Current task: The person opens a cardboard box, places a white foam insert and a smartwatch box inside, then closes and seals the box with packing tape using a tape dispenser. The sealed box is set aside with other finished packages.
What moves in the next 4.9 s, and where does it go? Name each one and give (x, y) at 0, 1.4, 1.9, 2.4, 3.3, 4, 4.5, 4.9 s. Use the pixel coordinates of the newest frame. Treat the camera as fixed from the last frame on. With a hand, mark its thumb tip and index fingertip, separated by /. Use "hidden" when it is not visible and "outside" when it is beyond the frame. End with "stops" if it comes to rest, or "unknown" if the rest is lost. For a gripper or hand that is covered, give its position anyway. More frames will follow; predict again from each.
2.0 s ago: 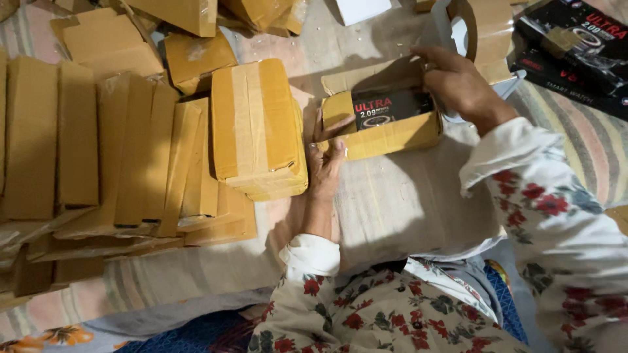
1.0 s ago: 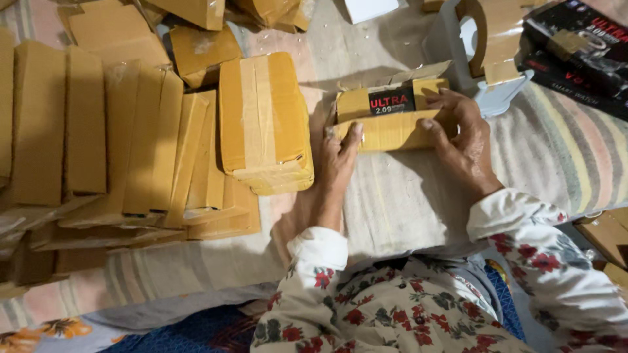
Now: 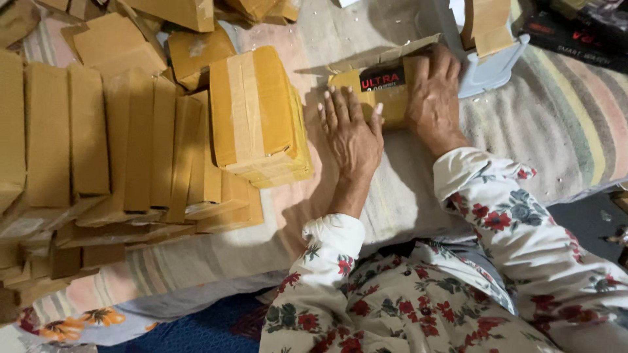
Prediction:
small yellow cardboard box: (383, 90) (378, 94) (380, 98) (378, 101) (384, 96) (377, 97) (379, 102) (379, 104)
left hand: (375, 108)/(344, 89) (387, 135)/(398, 68) (382, 107)/(362, 72) (353, 96)/(335, 76) (385, 103)/(395, 75) (402, 116)/(394, 70) (412, 147)/(408, 87) (408, 133)/(409, 84)
right hand: (414, 84)/(419, 56) (410, 114)/(411, 83) (398, 141)/(383, 65) (376, 144)/(383, 71) (424, 137)/(448, 98) (413, 97)/(414, 85) (424, 89)/(419, 94) (442, 101)/(443, 117)

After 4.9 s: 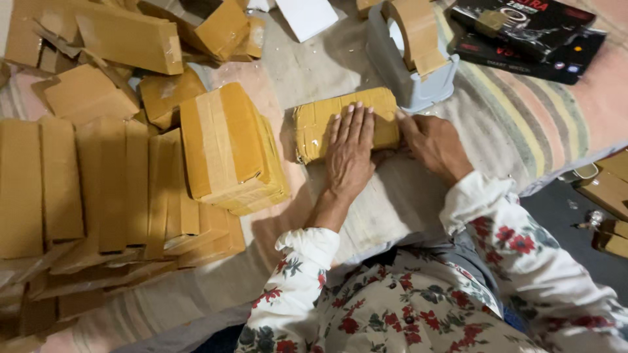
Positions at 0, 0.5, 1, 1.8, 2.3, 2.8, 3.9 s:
roll of brown packing tape: (413, 32) (413, 32) (413, 32) (409, 20) (402, 20) (393, 21) (391, 15)
left hand: (375, 150)/(367, 105) (376, 102)/(365, 108) (386, 81)/(379, 74) (419, 42)/(410, 59) (409, 42)/(408, 53) (408, 48)/(398, 72) (415, 42)/(421, 36)
right hand: (400, 118)/(405, 131) (392, 149)/(388, 123) (390, 147)/(384, 116) (418, 125)/(413, 107) (426, 60)/(428, 68) (429, 57)/(434, 59) (429, 98)/(428, 108)

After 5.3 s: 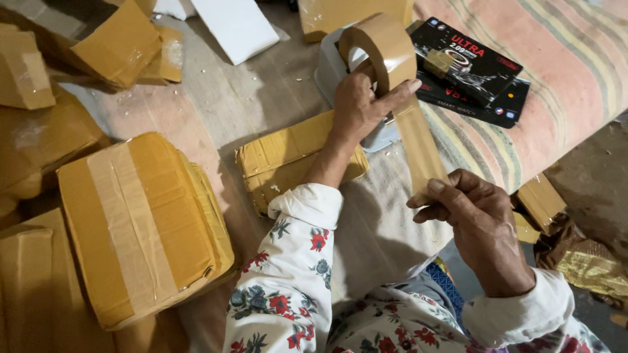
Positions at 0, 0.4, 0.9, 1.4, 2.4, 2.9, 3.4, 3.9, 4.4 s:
small yellow cardboard box: (301, 162) (301, 162) (301, 162) (301, 162) (301, 162) (301, 162) (301, 162) (312, 150) (331, 196)
roll of brown packing tape: (378, 52) (373, 53) (379, 52) (373, 59) (378, 46) (381, 57) (381, 58) (386, 57) (390, 64)
left hand: (411, 87)/(400, 78) (396, 78)/(391, 77) (406, 83)/(388, 87) (386, 65)/(387, 60) (401, 80)/(393, 71) (380, 52)/(377, 76) (380, 54)/(375, 76) (340, 135)/(325, 94) (357, 229)/(341, 158)
right hand: (439, 188)/(434, 195) (426, 197)/(422, 198) (424, 227)/(421, 226) (443, 231)/(440, 225) (462, 273)/(455, 268) (444, 267)/(447, 245) (467, 270)/(475, 237) (478, 270)/(481, 234) (496, 268)/(497, 225)

